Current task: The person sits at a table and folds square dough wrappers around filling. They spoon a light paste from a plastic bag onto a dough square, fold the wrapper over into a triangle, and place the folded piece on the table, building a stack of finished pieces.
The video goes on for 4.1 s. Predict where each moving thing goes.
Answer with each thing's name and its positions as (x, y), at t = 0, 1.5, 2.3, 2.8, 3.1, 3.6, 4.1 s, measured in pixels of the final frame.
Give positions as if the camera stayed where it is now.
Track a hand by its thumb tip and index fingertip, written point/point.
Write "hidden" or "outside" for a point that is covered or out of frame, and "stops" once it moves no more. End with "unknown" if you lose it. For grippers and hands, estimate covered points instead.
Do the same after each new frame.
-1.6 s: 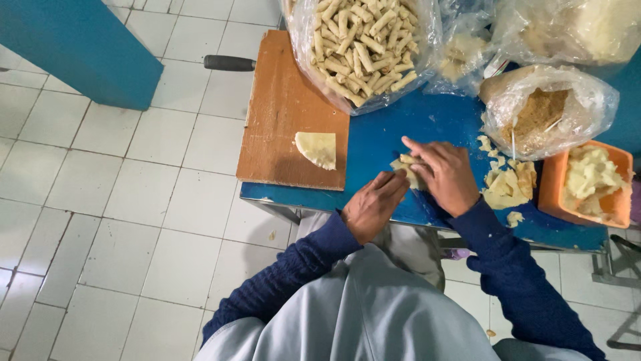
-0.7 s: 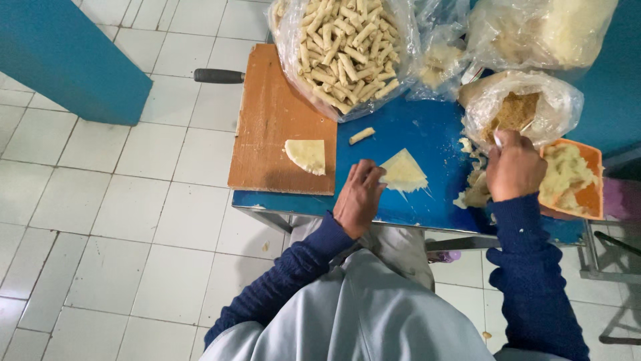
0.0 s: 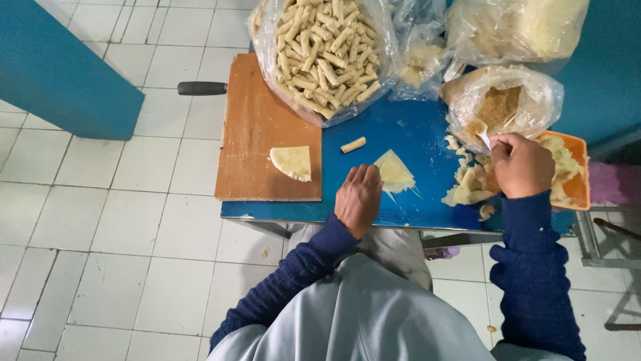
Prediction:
white plastic spoon: (485, 137) (400, 179) (507, 116) stops
left hand: (381, 182)/(375, 181) (375, 179)/(374, 167) (374, 180)/(380, 162) (378, 181)/(381, 160) (388, 178)/(387, 159) (392, 196)/(390, 173) (391, 193)/(388, 178)
right hand: (496, 140)/(496, 142) (434, 188)/(426, 180) (484, 143)/(478, 139) (414, 181)/(423, 180) (412, 179)/(411, 173) (406, 190)/(406, 168) (408, 180)/(408, 173)

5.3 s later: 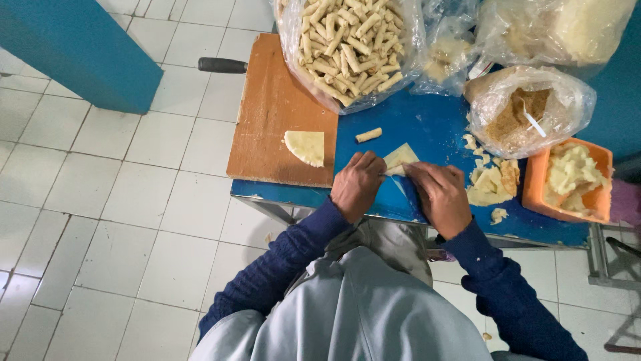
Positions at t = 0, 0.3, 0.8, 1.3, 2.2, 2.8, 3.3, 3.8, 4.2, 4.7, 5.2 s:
thin dough wrapper: (400, 162) (406, 160) (405, 160) (406, 156) (405, 159) (402, 154) (410, 138) hidden hidden hidden hidden
left hand: (381, 180)/(381, 171) (391, 167)/(396, 162) (393, 161)/(400, 152) (401, 175)/(398, 168) (398, 169)/(399, 160) (392, 186)/(398, 169) (388, 193)/(400, 171) (391, 193)/(405, 176) (390, 192)/(403, 175) (391, 174)/(385, 158) (395, 164)/(391, 160)
right hand: (416, 181)/(406, 167) (418, 182)/(407, 169) (408, 180)/(405, 171) (407, 170)/(408, 167) (407, 170)/(410, 163) (422, 168)/(407, 145) (411, 139)/(402, 116) (377, 138)/(374, 129) (384, 50)/(378, 36) (541, 126)/(547, 123) (538, 130)/(540, 127)

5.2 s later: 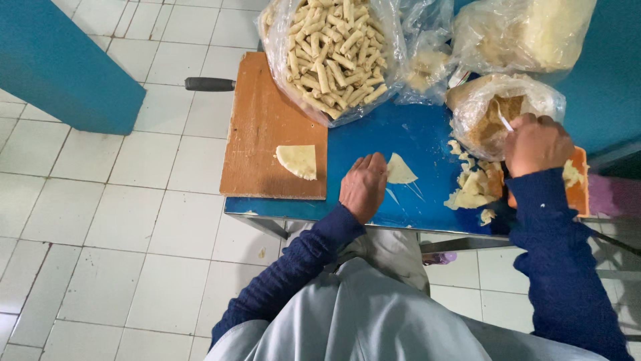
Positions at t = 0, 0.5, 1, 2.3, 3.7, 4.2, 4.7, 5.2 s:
white plastic spoon: (504, 119) (490, 142) (501, 152) (514, 128) (506, 130) stops
thin dough wrapper: (399, 170) (410, 176) (392, 187) (392, 187) (395, 187) (395, 186) (396, 186) (394, 181)
left hand: (385, 172)/(381, 168) (404, 174)/(400, 160) (370, 192)/(371, 171) (385, 203)/(386, 178) (387, 206)/(387, 186) (390, 210)/(396, 182) (394, 210)/(393, 181) (389, 204)/(387, 189)
right hand: (516, 132)/(518, 130) (502, 147)/(505, 152) (522, 166)/(523, 163) (535, 149)/(534, 147) (413, 195)/(418, 195) (412, 196)/(416, 193) (407, 197)/(408, 176) (404, 192)/(402, 187)

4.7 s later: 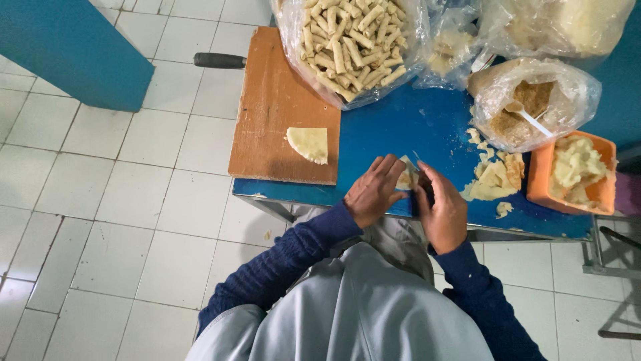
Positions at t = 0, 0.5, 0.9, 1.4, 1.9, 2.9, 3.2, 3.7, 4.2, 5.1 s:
thin dough wrapper: (407, 174) (406, 169) (403, 170) (403, 168) (402, 164) (401, 151) (420, 106) hidden hidden hidden
clear bag of dough rolls: (353, 43) (353, 43) (353, 43) (353, 43) (353, 43) (353, 43) (353, 43) (353, 43) (353, 43) outside
left hand: (403, 199)/(404, 169) (398, 192)/(397, 177) (398, 169)/(400, 168) (397, 173)/(399, 166) (396, 172)/(398, 163) (388, 154)/(379, 153) (325, 140)/(317, 121) (319, 146)/(311, 130) (328, 143)/(318, 123) outside
right hand: (418, 186)/(420, 164) (415, 180)/(413, 175) (409, 177)/(410, 172) (406, 177)/(408, 169) (413, 176)/(413, 167) (412, 152)/(412, 146) (426, 109)/(429, 106) outside (348, 22)/outside outside

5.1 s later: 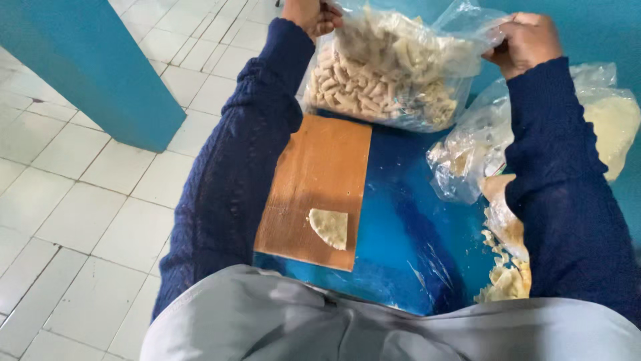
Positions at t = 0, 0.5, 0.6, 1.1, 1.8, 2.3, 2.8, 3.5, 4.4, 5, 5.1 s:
stack of wedge-shaped wrappers: (330, 227) (330, 227) (330, 227) (330, 227) (330, 227) (330, 227) (330, 227) (331, 232) (347, 228) (346, 236) (348, 237)
clear bag of dough rolls: (393, 62) (410, 63) (405, 62) (381, 81) (392, 67) (390, 90) (389, 92) (391, 96) (391, 96) (398, 102) (399, 99)
left hand: outside outside/(367, 20) outside/(355, 23) (358, 14)/(338, 35) (332, 9)/(331, 32) (348, 90)/(322, 73) (336, 98)/(320, 73) (320, 219)/(316, 204) (343, 223)/(343, 215) (346, 237)/(344, 227) (348, 237)/(346, 228)
right hand: (488, 26)/(489, 26) (474, 34)/(472, 27) (484, 35)/(483, 27) (448, 59)/(446, 49) (485, 47)/(482, 44) (425, 138)/(429, 128) (422, 131)/(442, 118) (343, 222)/(338, 203) (359, 64)/(358, 45) (387, 63)/(380, 47) (409, 65)/(395, 48)

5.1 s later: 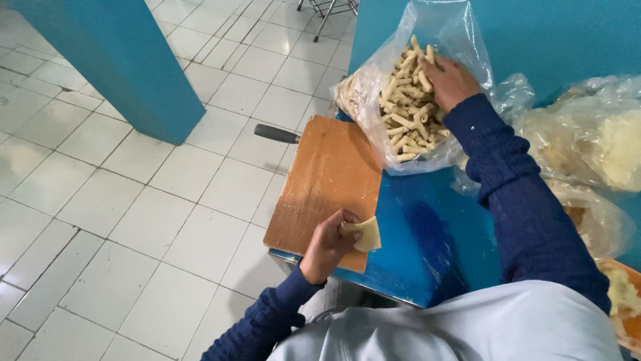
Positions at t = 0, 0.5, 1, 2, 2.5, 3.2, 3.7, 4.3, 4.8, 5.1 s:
stack of wedge-shaped wrappers: (364, 234) (380, 239) (418, 224) (410, 238) (404, 240) (429, 245) (436, 245) stops
thin dough wrapper: hidden hidden hidden (456, 235) (434, 235) (438, 231) stops
small clear bag of wrappers: (512, 108) (512, 108) (512, 108) (512, 108) (512, 108) (512, 108) (512, 108) (486, 138) (491, 136) (481, 152)
thick stack of wedge-shaped wrappers: hidden hidden hidden hidden hidden hidden hidden hidden (505, 132) (532, 177)
left hand: (361, 236)/(360, 227) (375, 236)/(371, 228) (407, 227)/(415, 221) (401, 241)/(402, 231) (395, 234)/(391, 232) (413, 244)/(407, 243) (419, 264)/(428, 244) (427, 267)/(430, 244) stops
right hand: (431, 70)/(417, 52) (357, 126)/(365, 100) (425, 238)/(428, 229) (472, 226)/(468, 222) (438, 252)/(435, 241) (436, 243)/(451, 232) (474, 209)/(471, 202) (467, 140)/(472, 136) (506, 105)/(506, 104) (523, 154)/(508, 157)

